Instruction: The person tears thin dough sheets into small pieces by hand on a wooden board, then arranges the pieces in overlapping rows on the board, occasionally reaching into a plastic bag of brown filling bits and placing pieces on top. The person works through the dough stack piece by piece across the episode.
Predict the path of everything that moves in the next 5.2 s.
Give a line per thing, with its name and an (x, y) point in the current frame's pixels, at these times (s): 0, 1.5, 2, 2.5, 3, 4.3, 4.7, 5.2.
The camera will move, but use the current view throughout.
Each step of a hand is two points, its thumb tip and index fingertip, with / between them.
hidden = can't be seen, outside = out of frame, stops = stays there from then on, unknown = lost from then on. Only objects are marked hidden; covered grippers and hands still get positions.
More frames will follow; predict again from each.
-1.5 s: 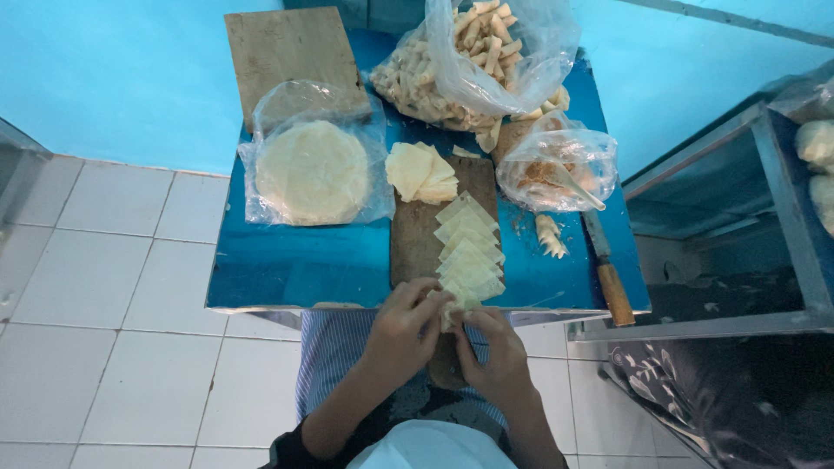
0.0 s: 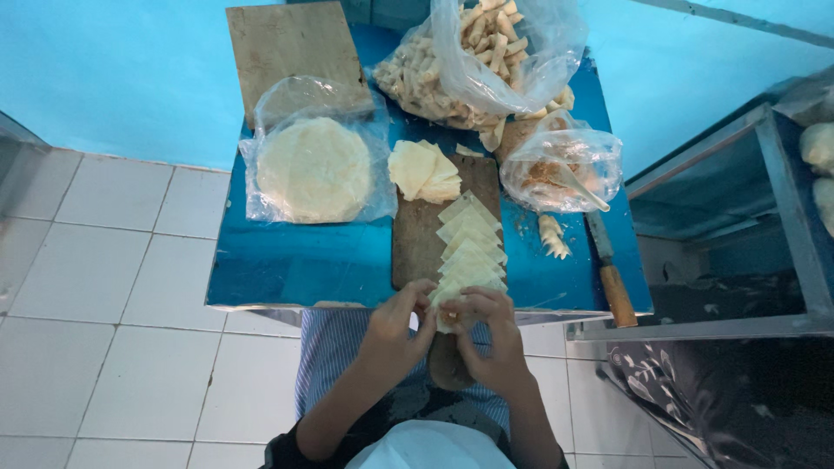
left hand: (433, 313)/(431, 286) (439, 316)/(438, 289) (446, 323)/(448, 307) (448, 327)/(448, 313) (443, 336)/(445, 320) (446, 331)/(447, 324) (446, 334)/(446, 322) (443, 325)/(443, 315)
right hand: (459, 328)/(458, 301) (485, 321)/(508, 302) (471, 324)/(507, 308) (459, 334)/(480, 315) (464, 323)/(478, 307) (465, 331)/(474, 302) (464, 332)/(467, 312) (465, 327)/(464, 301)

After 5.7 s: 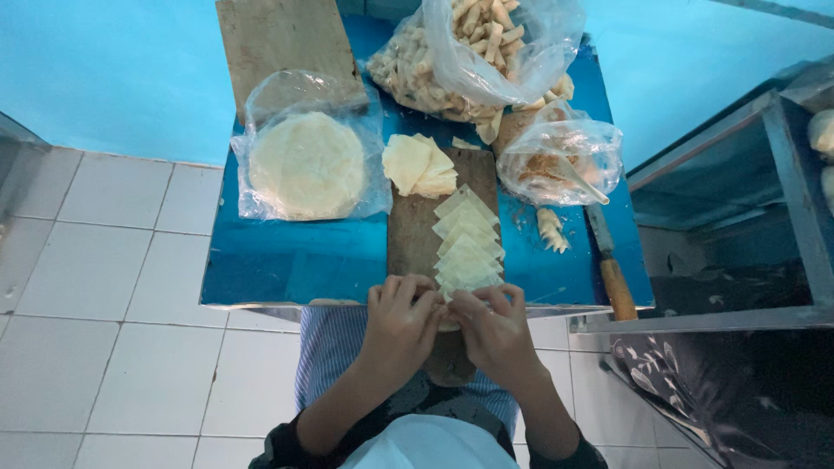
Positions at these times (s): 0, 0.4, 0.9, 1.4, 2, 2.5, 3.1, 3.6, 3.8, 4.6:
small translucent plastic spoon: (579, 181) (579, 181) (579, 181) (579, 181) (579, 181) (575, 166) (574, 170) (509, 263) (480, 297) (498, 287)
thin pale dough wrapper: (447, 307) (445, 301) (447, 275) (461, 276) hidden hidden hidden hidden hidden hidden
left hand: (439, 312)/(437, 302) (439, 308)/(438, 297) (439, 296)/(437, 269) (466, 292)/(450, 242) (434, 296)/(417, 262) (428, 316)/(416, 292) (432, 318)/(422, 307) (432, 306)/(425, 296) stops
right hand: (460, 317)/(455, 299) (457, 311)/(452, 293) (463, 282)/(470, 261) (472, 289)/(484, 237) (589, 146)/(624, 101) (585, 171)/(597, 152) (602, 165)/(626, 151) (543, 259)/(563, 237) (510, 294)/(527, 271) (531, 305)/(548, 301)

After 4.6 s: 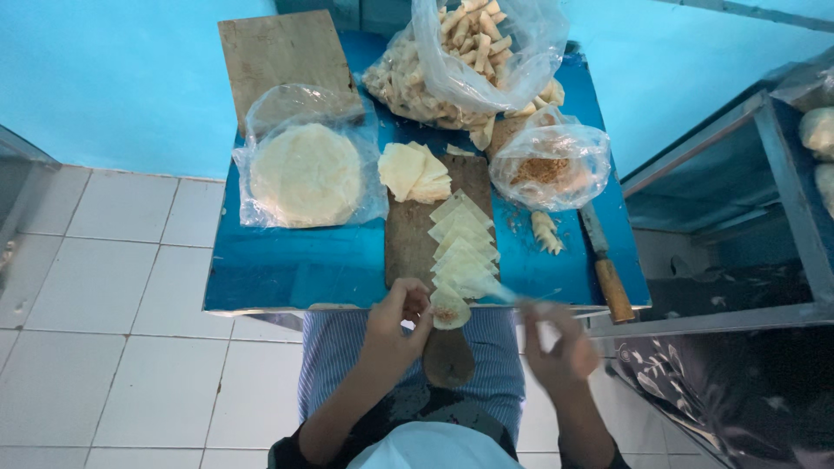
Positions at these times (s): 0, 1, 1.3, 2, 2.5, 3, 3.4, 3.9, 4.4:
small translucent plastic spoon: (495, 289) (547, 182) stops
left hand: (432, 310)/(426, 294) (442, 320)/(442, 312) (443, 318)/(443, 302) (444, 338)/(444, 316) (438, 341)/(445, 324) (439, 327)/(444, 316) (443, 327)/(441, 318) (440, 329)/(440, 318) (442, 322)/(447, 307)
right hand: (529, 307)/(544, 302) (465, 323)/(491, 301) (459, 322)/(479, 311) (462, 319)/(471, 303) (458, 331)/(468, 319) (458, 326)/(464, 287) (456, 333)/(460, 314) (458, 327)/(454, 308) (466, 330)/(450, 303)

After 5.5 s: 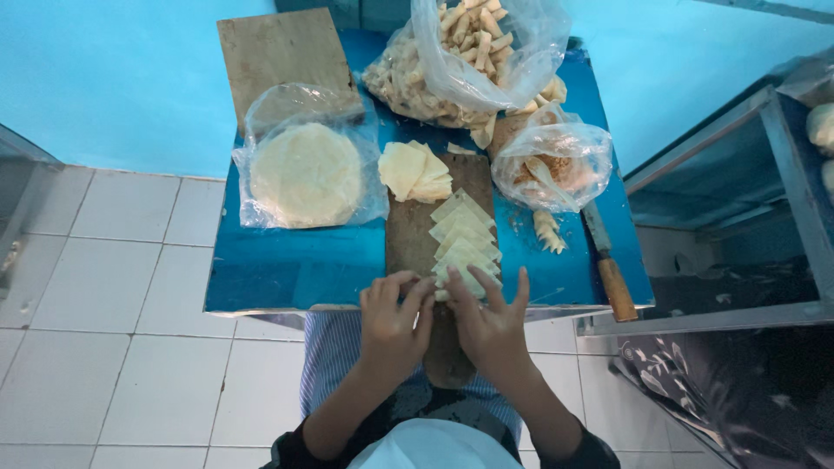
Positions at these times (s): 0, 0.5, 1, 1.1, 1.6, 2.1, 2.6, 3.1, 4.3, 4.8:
small translucent plastic spoon: (550, 181) (550, 181) (552, 179) (552, 179) (553, 178) (548, 185) hidden hidden (562, 166) (564, 168)
thin pale dough wrapper: (442, 294) (461, 299) (529, 130) (506, 73) hidden hidden hidden hidden hidden hidden
left hand: (432, 303)/(430, 279) (457, 312)/(435, 259) (442, 305)/(421, 258) (443, 305)/(423, 260) (442, 293)/(427, 258) (445, 291)/(428, 256) (445, 291)/(424, 251) (443, 291)/(424, 252) (448, 277)/(445, 255) (441, 279)/(440, 258)
right hand: (457, 305)/(453, 277) (468, 313)/(476, 260) (537, 176)/(572, 111) (545, 152)/(590, 81) (561, 194)/(578, 172) (562, 133)/(577, 104) (499, 53)/(469, 16) (506, 38)/(475, 7) (572, 164)/(575, 145) (596, 161)/(605, 149)

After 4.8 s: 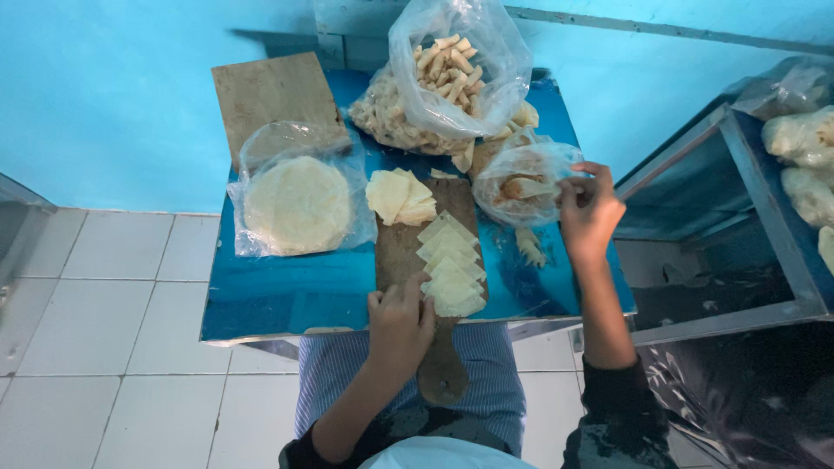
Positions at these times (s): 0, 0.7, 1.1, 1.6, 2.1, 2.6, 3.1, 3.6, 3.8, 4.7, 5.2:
small translucent plastic spoon: (540, 188) (493, 271) (466, 303) (524, 254) (533, 193) stops
thin pale dough wrapper: (453, 297) (453, 297) (453, 297) (457, 300) (458, 299) (458, 299) (454, 296) (451, 290) (450, 293) (447, 287) (449, 278)
left hand: (430, 299)/(427, 278) (428, 304)/(428, 277) (431, 297)/(429, 269) (441, 300)/(441, 279) (442, 306)/(442, 296) (443, 307)/(443, 297) (443, 309)/(442, 300) (442, 310)/(444, 300) (441, 312)/(442, 303) (440, 302)/(439, 295) (438, 291)/(438, 284)
right hand: (568, 180)/(576, 169) (535, 266)/(545, 257) (495, 320)/(501, 316) (548, 277)/(566, 273) (492, 279)/(514, 260) (464, 306)/(485, 289) (462, 323)/(468, 301) (460, 312)/(469, 290) (460, 306)/(463, 290) (460, 299)/(451, 273) (461, 292)/(448, 262)

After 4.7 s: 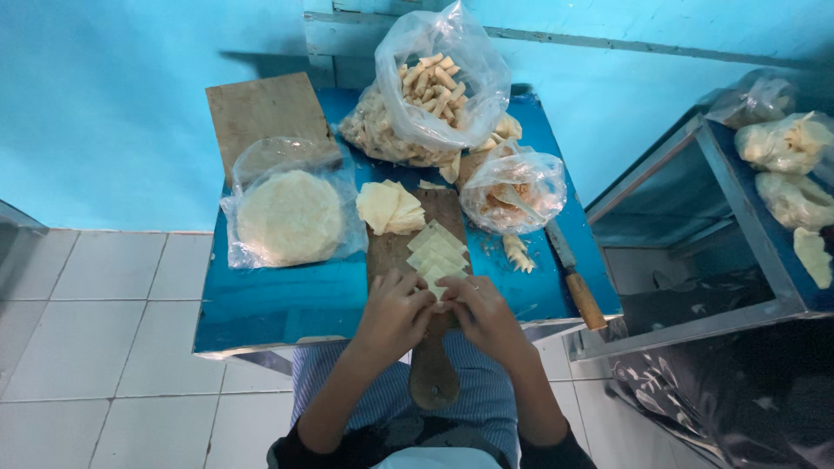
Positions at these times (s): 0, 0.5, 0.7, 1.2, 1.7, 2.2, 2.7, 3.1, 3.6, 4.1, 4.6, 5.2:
thin pale dough wrapper: (438, 294) (439, 286) (437, 285) (433, 285) (432, 282) (433, 283) (437, 268) (445, 277) hidden hidden hidden hidden
left hand: (431, 310)/(430, 303) (430, 299)/(429, 292) (427, 297)/(427, 291) (425, 300)/(427, 290) (427, 298)/(427, 282) (427, 290)/(425, 274) (426, 298)/(417, 254) (445, 288)/(426, 247) (425, 288)/(407, 255) (418, 297)/(402, 272) (423, 297)/(414, 287) (424, 295)/(414, 277)
right hand: (451, 307)/(442, 281) (452, 300)/(438, 271) (449, 302)/(442, 279) (448, 303)/(436, 276) (442, 296)/(435, 272) (444, 300)/(439, 275) (446, 274)/(450, 253) (459, 282)/(468, 245) (460, 285)/(450, 238) (518, 170)/(534, 142) (513, 211)/(526, 194) (462, 79)/(463, 55)

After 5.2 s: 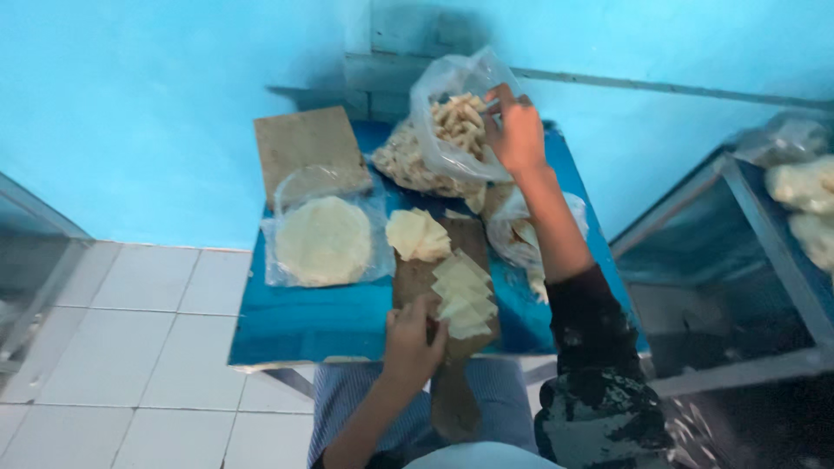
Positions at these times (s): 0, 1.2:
right hand: (489, 119)/(491, 98) (541, 257)/(555, 239)

